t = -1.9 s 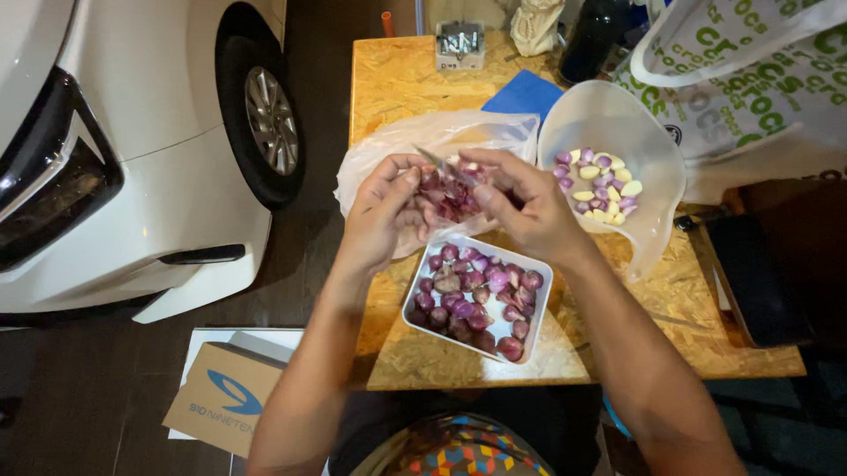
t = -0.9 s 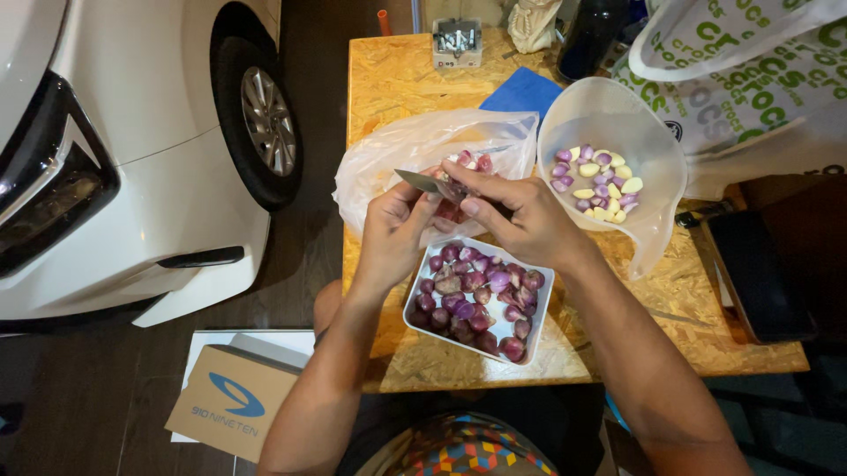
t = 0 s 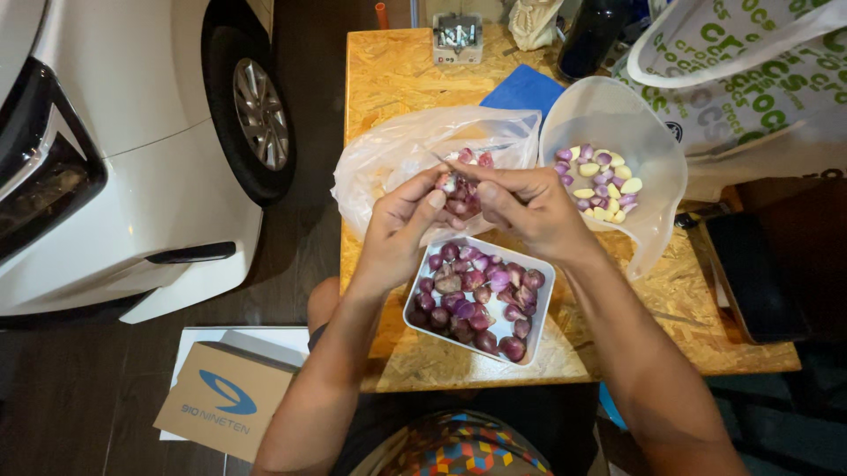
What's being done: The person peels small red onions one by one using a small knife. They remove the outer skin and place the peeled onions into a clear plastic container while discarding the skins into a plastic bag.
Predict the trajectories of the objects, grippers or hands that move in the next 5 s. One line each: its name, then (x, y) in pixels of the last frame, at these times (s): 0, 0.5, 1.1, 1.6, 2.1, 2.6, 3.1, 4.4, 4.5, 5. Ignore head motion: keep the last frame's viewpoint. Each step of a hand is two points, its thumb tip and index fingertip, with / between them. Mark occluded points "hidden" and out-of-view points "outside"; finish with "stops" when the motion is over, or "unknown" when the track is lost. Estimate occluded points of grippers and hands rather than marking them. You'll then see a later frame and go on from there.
small knife: (463, 173) (441, 183) (463, 160) (464, 159) (472, 157) (443, 178) (446, 178) (466, 162) (466, 164) (477, 165)
small red onion: (446, 182) (444, 181) (442, 169) (446, 170) (427, 174) (440, 174) (440, 172) (446, 174) (447, 174) (422, 177)
left hand: (440, 195)/(457, 171) (435, 189)/(448, 165) (428, 179)/(441, 157) (434, 177)/(436, 155) (415, 175)/(420, 161) (433, 183)/(433, 161) (432, 181)/(443, 170) (439, 186)/(455, 167) (439, 188)/(457, 169) (407, 172)/(425, 163)
right hand: (480, 189)/(457, 166) (460, 202)/(448, 158) (486, 174)/(461, 166) (482, 170)/(457, 158) (487, 169)/(468, 153) (461, 193)/(447, 156) (464, 196)/(452, 161) (487, 171)/(466, 180) (488, 171)/(473, 190) (493, 169)/(473, 181)

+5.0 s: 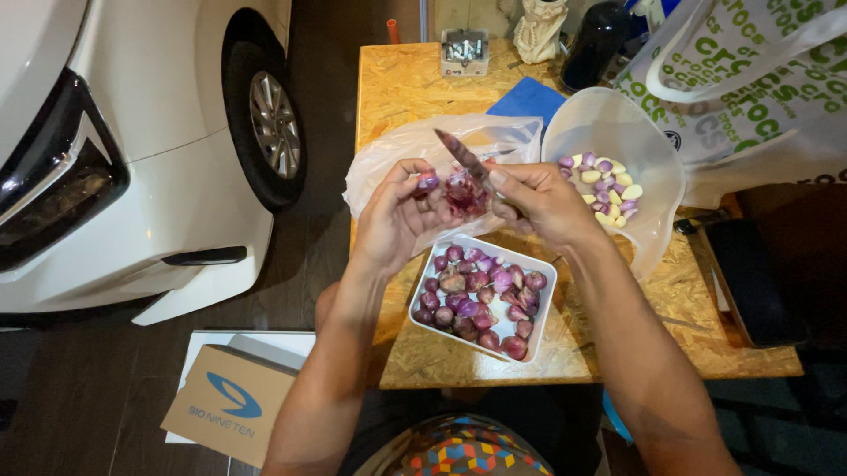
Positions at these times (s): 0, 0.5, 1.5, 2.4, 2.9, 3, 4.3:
small knife: (479, 171) (474, 173) (441, 187) (466, 170) (464, 171) (461, 174) (475, 161)
left hand: (411, 177)/(429, 169) (416, 175)/(443, 166) (421, 181)/(440, 183) (423, 184)/(446, 169) (418, 185)/(437, 174) (425, 182)/(438, 173) (420, 188)/(432, 160)
right hand: (495, 174)/(475, 186) (469, 197)/(465, 172) (464, 205)/(442, 169) (485, 180)/(459, 169) (482, 178)/(461, 185) (479, 181)/(457, 186) (490, 180)/(478, 150)

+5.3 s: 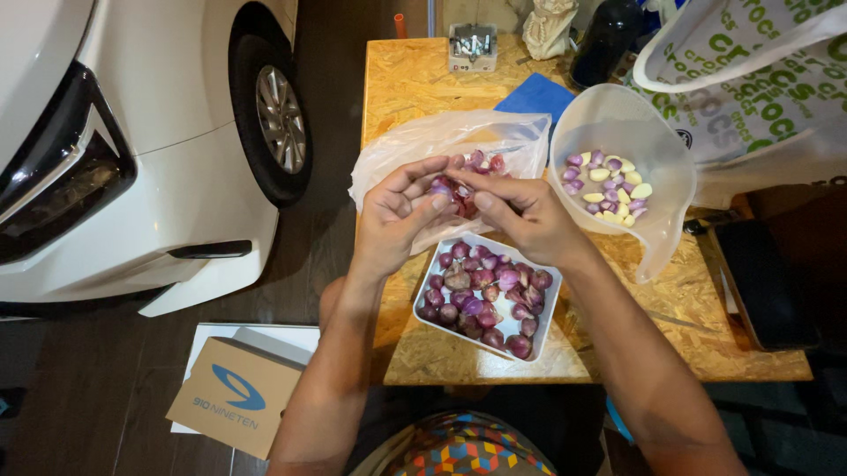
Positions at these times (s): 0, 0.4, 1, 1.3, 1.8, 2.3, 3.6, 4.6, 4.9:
small knife: (463, 182) (453, 199) (464, 190) (457, 200) (459, 199) (463, 181) (468, 186) (470, 183) (450, 190)

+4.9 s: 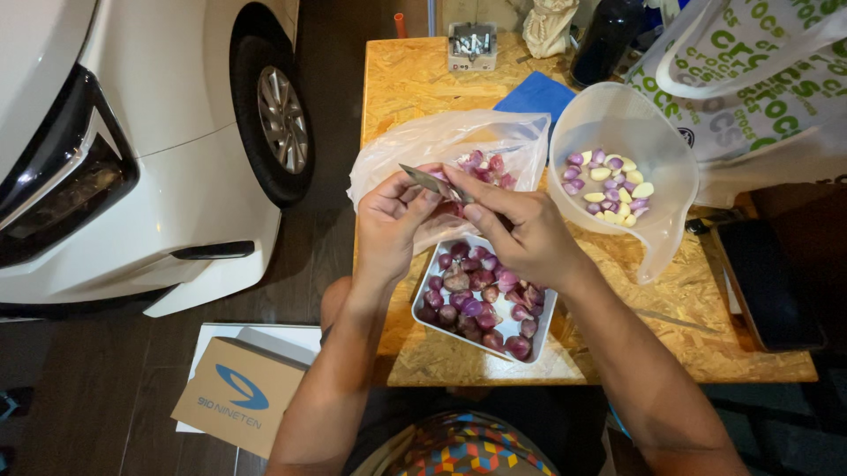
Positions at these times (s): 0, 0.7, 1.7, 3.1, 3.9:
small knife: (446, 190) (448, 192) (453, 202) (470, 173) (481, 156)
left hand: (433, 192)/(439, 169) (428, 191)/(445, 188) (437, 198)/(442, 169) (431, 195)/(441, 165) (429, 189)/(431, 170)
right hand: (467, 212)/(452, 170) (471, 216)/(455, 172) (471, 219)/(457, 167) (494, 192)/(465, 173) (494, 179)/(468, 153)

